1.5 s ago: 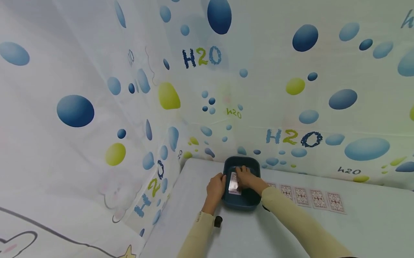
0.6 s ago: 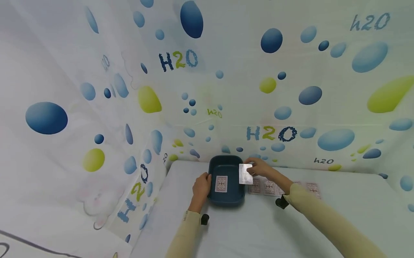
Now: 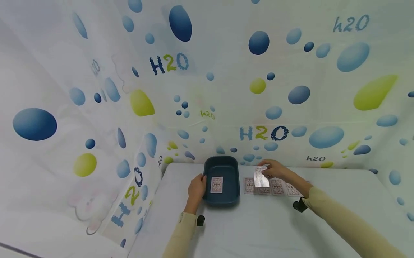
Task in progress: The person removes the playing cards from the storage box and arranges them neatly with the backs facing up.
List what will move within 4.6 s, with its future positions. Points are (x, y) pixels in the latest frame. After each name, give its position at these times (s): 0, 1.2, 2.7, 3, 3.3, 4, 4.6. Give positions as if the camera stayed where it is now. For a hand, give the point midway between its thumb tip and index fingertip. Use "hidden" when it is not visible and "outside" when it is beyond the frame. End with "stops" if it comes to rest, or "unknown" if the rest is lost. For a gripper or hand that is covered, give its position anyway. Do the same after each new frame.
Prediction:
red-backed playing card: (261, 176) (304, 185) (321, 186) stops
right hand: (255, 170) (297, 178) (315, 179) (316, 178) (311, 175) (282, 170) (249, 167)

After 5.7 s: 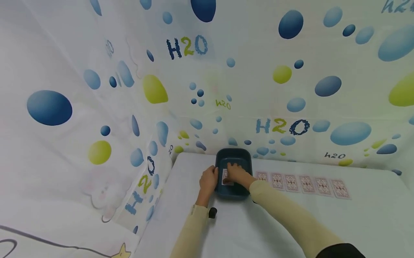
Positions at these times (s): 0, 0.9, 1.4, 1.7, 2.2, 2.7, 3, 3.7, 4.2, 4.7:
red-backed playing card: (228, 177) (226, 175) (233, 172) (240, 173) (255, 172) (273, 171) (282, 171) (299, 176) (318, 180) (342, 186)
right hand: (221, 173) (221, 172) (228, 167) (235, 167) (250, 165) (267, 165) (277, 164) (294, 168) (313, 172) (337, 178)

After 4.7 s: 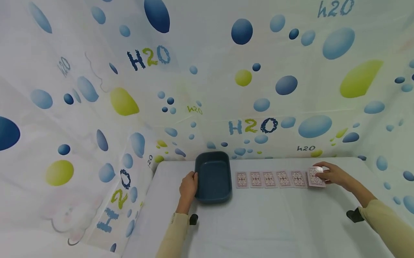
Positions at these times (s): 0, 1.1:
red-backed playing card: (316, 177) (330, 179)
right hand: (309, 170) (323, 173)

